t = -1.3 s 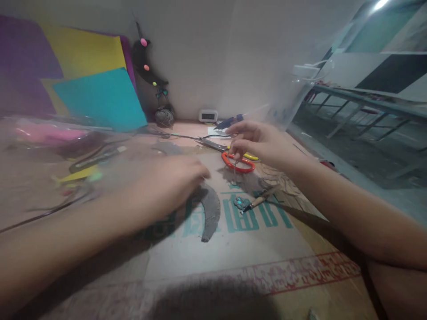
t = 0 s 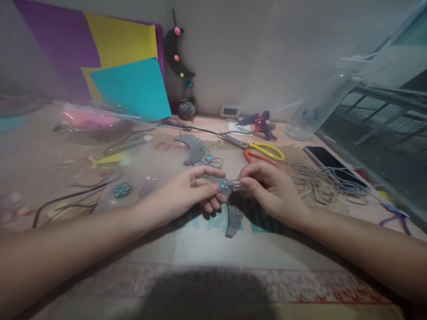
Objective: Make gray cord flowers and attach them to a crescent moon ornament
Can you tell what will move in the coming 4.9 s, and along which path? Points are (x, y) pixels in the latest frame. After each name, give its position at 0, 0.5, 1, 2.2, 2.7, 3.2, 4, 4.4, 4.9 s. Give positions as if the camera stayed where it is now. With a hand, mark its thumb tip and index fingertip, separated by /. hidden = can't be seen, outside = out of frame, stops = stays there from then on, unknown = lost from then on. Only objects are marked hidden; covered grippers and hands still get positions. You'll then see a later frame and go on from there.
gray cord flower with teal beads: (224, 187) (225, 187) (227, 190) (227, 185) (227, 188) (229, 194) (228, 193) (228, 195) (226, 197)
short gray cord: (236, 184) (230, 187) (232, 190) (234, 183) (234, 185) (233, 187) hidden hidden (227, 193)
left hand: (226, 186)/(225, 179) (228, 189)/(232, 179) (229, 190)/(234, 183) (227, 188)/(217, 192) (227, 180)/(225, 184) (228, 193)/(221, 193) (227, 193)/(227, 192) (227, 195)/(225, 197) (226, 196)/(221, 201)
right hand: (240, 178)/(242, 183) (231, 189)/(228, 190) (234, 190)/(228, 189) (236, 173)/(237, 177) (231, 183)/(232, 188) (235, 180)/(237, 185) (231, 186)/(230, 191) (230, 190)/(230, 195) (230, 185)/(230, 187)

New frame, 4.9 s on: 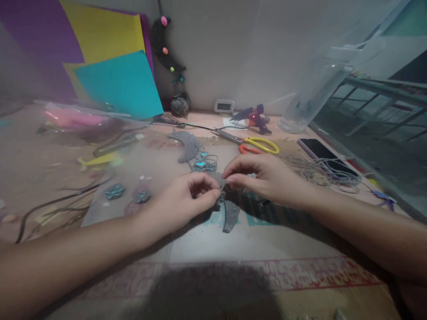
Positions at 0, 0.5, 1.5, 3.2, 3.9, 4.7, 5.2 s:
blue hot glue gun: (253, 116) (253, 116) (253, 116) hidden (269, 171) stops
gray cord flower with teal beads: (222, 193) (222, 188) (213, 177) (214, 184) stops
short gray cord: (223, 188) (231, 191) (236, 189) (223, 187) (224, 185) (225, 185) (227, 183)
left hand: (221, 191)/(217, 197) (220, 188)/(221, 184) (214, 177)/(205, 183) (210, 184)/(203, 195) stops
right hand: (225, 181)/(225, 183) (232, 177)/(234, 183) (251, 132)/(256, 126) unknown

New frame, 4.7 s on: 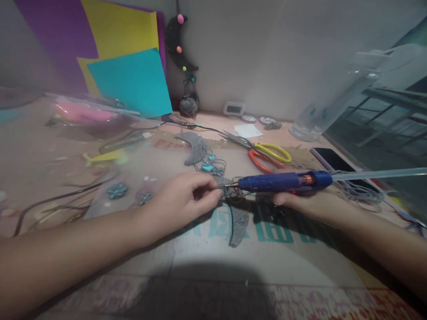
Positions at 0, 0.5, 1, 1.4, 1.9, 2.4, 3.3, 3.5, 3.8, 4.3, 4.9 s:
blue hot glue gun: (287, 183) (287, 181) (289, 184) (304, 153) (274, 113) (266, 121) (269, 123) stops
gray cord flower with teal beads: (223, 193) (224, 193) (223, 194) (223, 193) (224, 194) (222, 186) (213, 158) (224, 180) (231, 198) (231, 192) (233, 195)
short gray cord: (234, 194) (236, 191) (235, 192) (238, 188) (240, 184) (239, 185) (232, 205) (232, 192) (239, 181) (237, 184) (241, 190)
left hand: (217, 193)/(209, 205) (218, 191)/(211, 202) (218, 192)/(211, 203) (220, 191)/(212, 201) (219, 192)/(212, 203) (218, 185)/(211, 197) (210, 153)/(204, 170) (226, 174)/(219, 189) (230, 196)/(221, 211) (229, 192)/(217, 208) (227, 193)/(219, 209)
right hand: (265, 196)/(262, 194) (266, 195)/(262, 191) (267, 200)/(264, 199) (283, 164)/(285, 181) (268, 123)/(271, 127) (266, 134)/(270, 134) (244, 187)/(242, 193) (244, 189)/(240, 193) (242, 189)/(237, 191) (235, 191)/(243, 175) (238, 194)/(239, 179)

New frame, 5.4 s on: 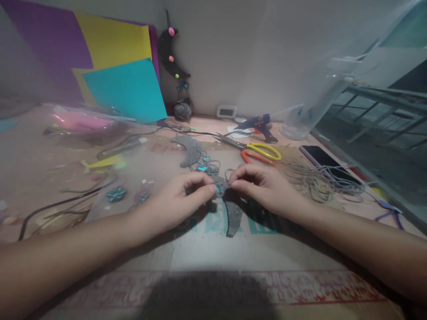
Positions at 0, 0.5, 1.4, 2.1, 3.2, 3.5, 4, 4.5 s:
gray cord flower with teal beads: (220, 189) (222, 200) (222, 204) (223, 203) (222, 204) (221, 198) (221, 196) (220, 201)
left hand: (217, 188)/(210, 201) (216, 200)/(212, 210) (217, 204)/(214, 211) (218, 204)/(215, 211) (219, 204)/(218, 210) (218, 196)/(214, 204) (221, 193)/(216, 200) (221, 199)/(214, 207)
right hand: (231, 183)/(232, 187) (237, 188)/(234, 190) (231, 194)/(229, 200) (227, 197)/(225, 199) (229, 197)/(230, 200) (238, 175)/(243, 170) (225, 195)/(228, 199) (279, 203)/(279, 204)

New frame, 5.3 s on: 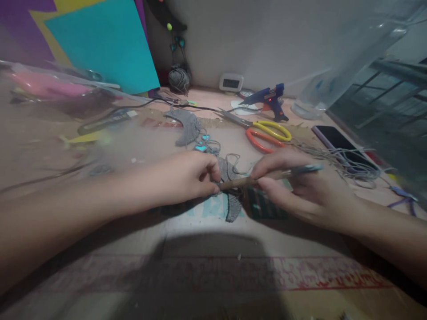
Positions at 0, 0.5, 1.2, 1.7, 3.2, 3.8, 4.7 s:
wooden-handled craft tool: (270, 176) (241, 164) (249, 161) (254, 163) (247, 162) (276, 131) (254, 141)
short gray cord: (233, 165) (217, 174) (218, 174) (230, 164) (233, 169) stops
left hand: (217, 189)/(214, 187) (209, 183)/(210, 182) (210, 165)/(214, 167) (215, 192)/(214, 187) (201, 191)/(219, 190) (207, 193)/(215, 192) (213, 193)/(209, 188)
right hand: (259, 181)/(252, 181) (226, 180)/(227, 184) (234, 172)/(233, 178) (241, 172)/(240, 175) (243, 149)/(252, 155) (298, 102)/(302, 117) (274, 144)/(253, 125)

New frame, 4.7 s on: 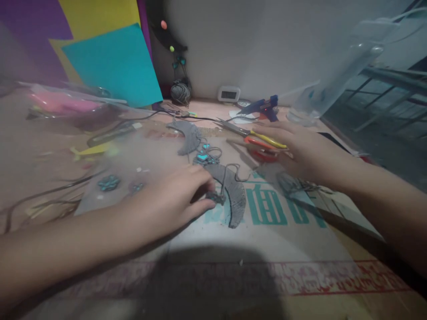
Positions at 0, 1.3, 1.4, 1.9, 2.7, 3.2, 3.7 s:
wooden-handled craft tool: (252, 149) (240, 159) stops
gray cord flower with teal beads: (214, 198) (220, 191) (221, 189) (221, 190) (226, 189) (227, 186) (228, 202)
short gray cord: (231, 175) (237, 171) (237, 175) (236, 181) (239, 181) (237, 183) (236, 185)
left hand: (214, 200)/(211, 195) (220, 192)/(219, 192) (222, 192)/(221, 190) (225, 187)/(218, 200) (229, 189)/(219, 196) (225, 188)/(217, 194) (229, 205)/(219, 208)
right hand: (271, 151)/(251, 135) (251, 150)/(237, 136) (251, 159)/(236, 135) (254, 149)/(243, 132) (240, 192)/(217, 164) (236, 192)/(221, 164) (236, 174)/(245, 178)

